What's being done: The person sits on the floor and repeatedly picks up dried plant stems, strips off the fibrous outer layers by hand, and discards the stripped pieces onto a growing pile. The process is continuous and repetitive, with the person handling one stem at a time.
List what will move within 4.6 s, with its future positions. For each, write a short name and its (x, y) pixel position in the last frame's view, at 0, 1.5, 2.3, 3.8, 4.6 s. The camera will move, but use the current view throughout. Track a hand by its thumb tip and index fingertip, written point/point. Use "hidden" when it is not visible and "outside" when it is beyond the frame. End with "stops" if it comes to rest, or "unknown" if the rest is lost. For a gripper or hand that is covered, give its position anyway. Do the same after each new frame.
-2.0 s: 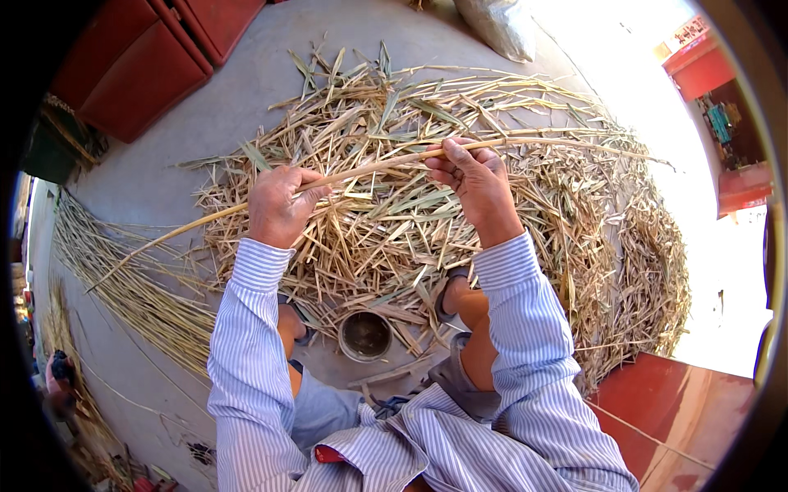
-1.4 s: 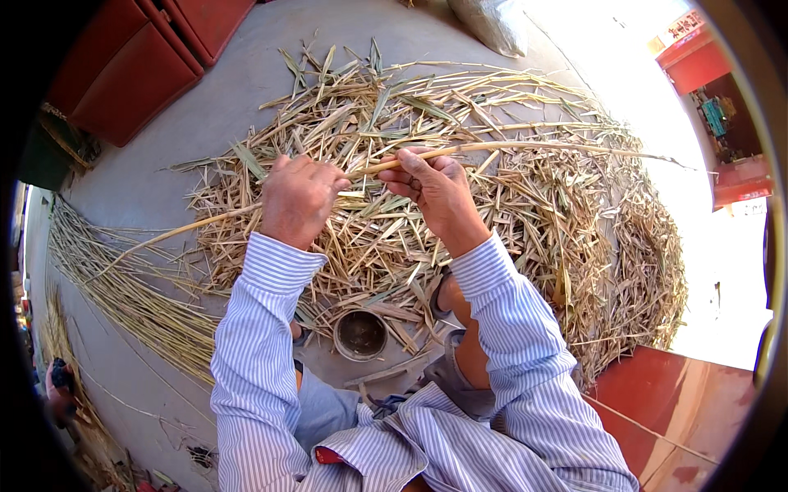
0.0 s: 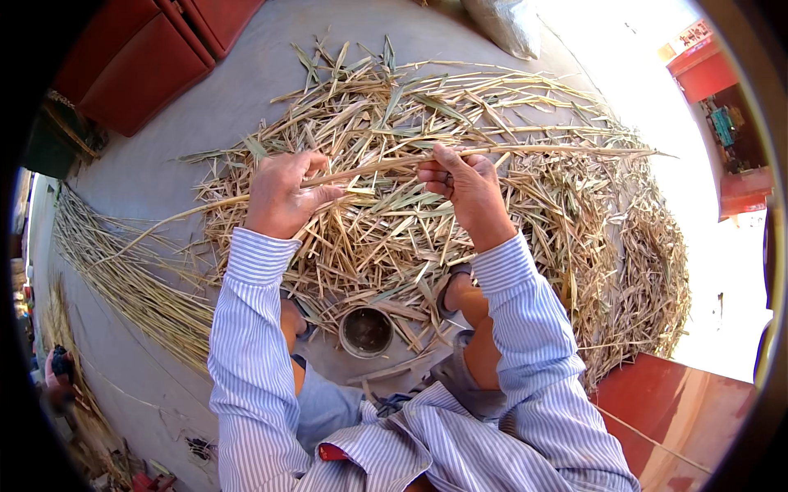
long slender yellow reed stem: (345, 175) (370, 175) (329, 183) (349, 186) (350, 186)
left hand: (334, 182)/(322, 169) (346, 188)/(331, 185) (337, 190)/(327, 182) (330, 187)/(327, 184) (343, 193)/(336, 188)
right hand: (441, 145)/(433, 156) (423, 150)/(413, 158) (381, 150)/(368, 154) (454, 139)/(447, 142) (462, 135)/(453, 142)

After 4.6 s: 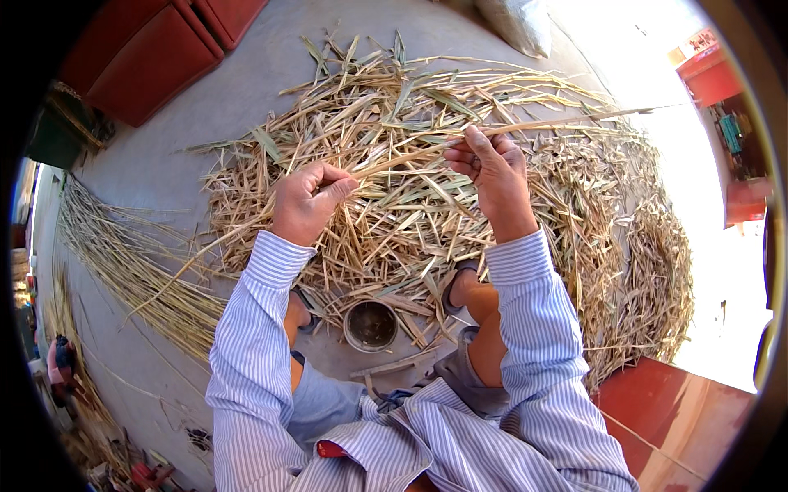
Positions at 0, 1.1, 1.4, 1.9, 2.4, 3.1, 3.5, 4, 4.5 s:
long slender yellow reed stem: (359, 176) (350, 188) (247, 250) (196, 247) hidden hidden hidden hidden hidden
thin dry reed tip: hidden hidden (513, 101) (486, 83) (461, 84) (391, 80) (508, 117) hidden hidden
left hand: (353, 183)/(345, 178) (353, 200)/(336, 197) (359, 228)/(346, 221) (359, 271)/(352, 270) (163, 288)/(158, 288) (352, 211)/(337, 196) (370, 212)/(357, 193) (372, 247)/(364, 230) (359, 262)/(347, 249)
right hand: (474, 127)/(465, 134) (458, 131)/(452, 139) (451, 137)/(452, 147) (441, 148)/(445, 162) (416, 161)/(424, 174) (327, 258)/(331, 261) (430, 178)/(425, 184) (616, 188)/(618, 188) (565, 253)/(442, 260)

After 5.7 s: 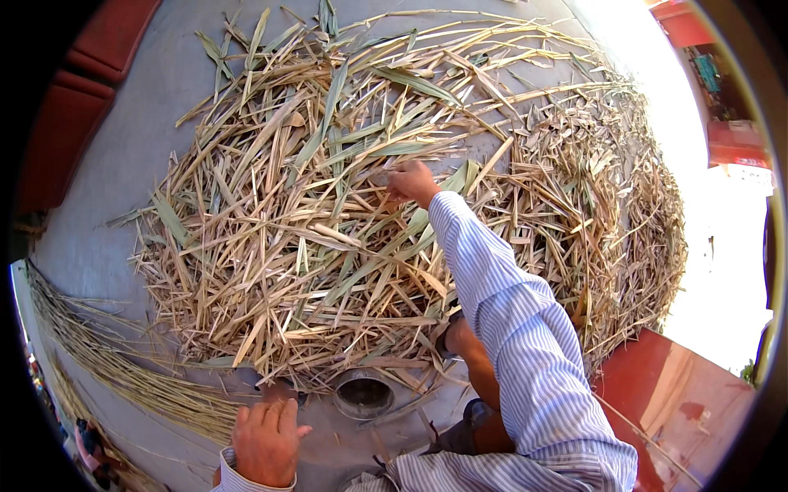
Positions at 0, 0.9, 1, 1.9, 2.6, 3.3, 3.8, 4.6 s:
long dried reed stem with leafy sheath: (406, 181) (487, 136) (519, 131) (440, 373) (433, 394) (466, 360) (433, 387) (389, 371)
left hand: (312, 431)/(291, 401) (315, 437)/(296, 423) (318, 437)/(299, 422) (327, 430)/(294, 422) (318, 425)/(289, 415) (102, 407)/(104, 391) (246, 438)/(236, 414) (220, 432)/(198, 415)
right hand: (388, 176)/(388, 182) (502, 125)/(502, 130) (533, 118)/(532, 125) (525, 315)/(502, 298) (545, 358)/(525, 329) (563, 340)/(538, 313) (605, 289)/(581, 270) (633, 239)/(613, 234)

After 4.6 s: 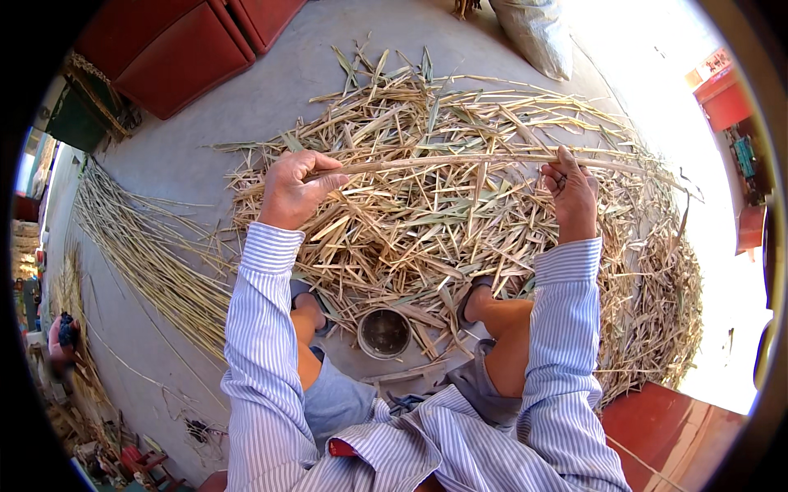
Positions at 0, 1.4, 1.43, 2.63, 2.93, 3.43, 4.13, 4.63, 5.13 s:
long dried reed stem with leafy sheath: (449, 159) (456, 171) (455, 170) (471, 161) (478, 166) (461, 170) (468, 176) (451, 186) (447, 180)
left hand: (343, 177)/(334, 168) (317, 170)/(305, 167) (326, 178)/(315, 173) (355, 166)/(336, 144) (392, 184)/(384, 178) (387, 193)/(378, 183) (384, 177)/(373, 177) (382, 155)/(375, 158) (434, 195)/(425, 185)
right hand: (563, 148)/(559, 155) (598, 163)/(595, 155) (597, 161)/(594, 155) (550, 150)/(547, 157) (505, 154)/(497, 157) (520, 156)/(513, 153) (516, 157)/(508, 156) (487, 163)/(481, 165) (469, 164)/(461, 168)

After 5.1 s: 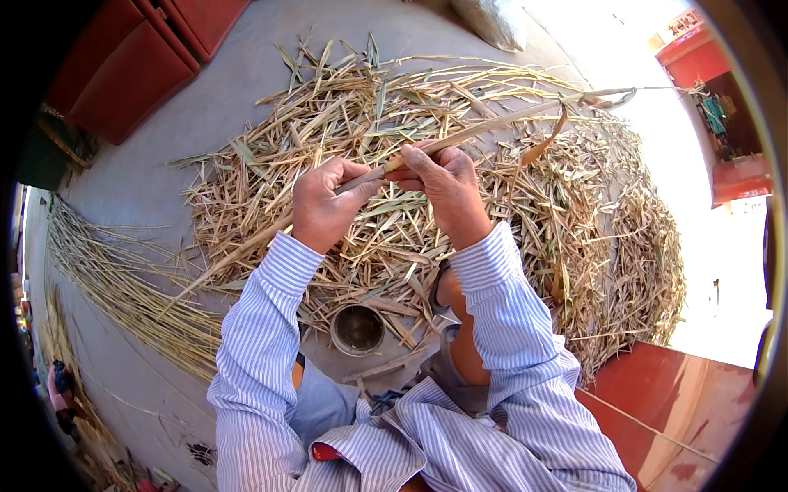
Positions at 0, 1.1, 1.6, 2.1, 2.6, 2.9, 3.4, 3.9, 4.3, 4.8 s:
long dried reed stem with leafy sheath: (388, 167) (406, 169) (390, 148) (394, 146) (381, 149) (390, 143) (369, 156) (370, 158) (387, 158) (400, 147)
left hand: (376, 185)/(365, 176) (294, 216)/(290, 204) (335, 174)/(317, 176) (344, 171)/(325, 176) (318, 174)/(309, 191) (314, 174)/(307, 192) (291, 194)/(277, 196) (282, 155)/(274, 153) (250, 141)/(245, 145) (277, 150)/(272, 151)
right hand: (408, 147)/(401, 153) (526, 115)/(518, 120) (389, 151)/(382, 161) (390, 156)/(382, 168) (382, 152)/(367, 152) (384, 154)/(375, 158) (474, 114)/(462, 112) (450, 125)/(444, 133) (454, 126)/(448, 134) (431, 123)/(427, 133)

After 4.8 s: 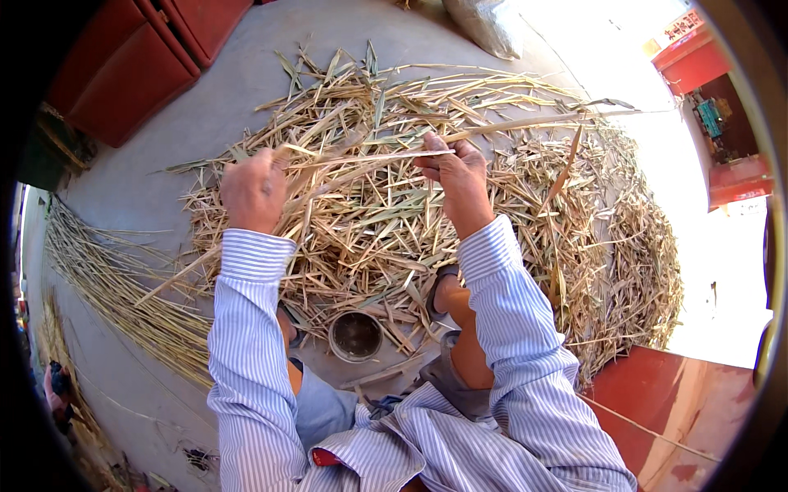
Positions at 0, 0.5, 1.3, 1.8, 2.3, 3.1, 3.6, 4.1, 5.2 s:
long dried reed stem with leafy sheath: (400, 156) (400, 157) (411, 153) (397, 162) (388, 158) (380, 170) (385, 166) stops
left hand: (279, 157)/(274, 158) (223, 139)/(218, 143) (353, 183)/(337, 174) (363, 188)/(344, 186) (344, 189)/(326, 202) (329, 195)/(320, 188) (352, 190)/(333, 178) (311, 196)/(298, 189) (329, 212)/(307, 204)
right hand: (430, 133)/(426, 142) (455, 130)/(454, 137) (423, 146)/(410, 155) (410, 165)/(398, 161) (395, 164)/(381, 165) (486, 131)/(475, 134) (444, 138)/(434, 144) (479, 132)/(465, 139) (477, 127)/(467, 118)

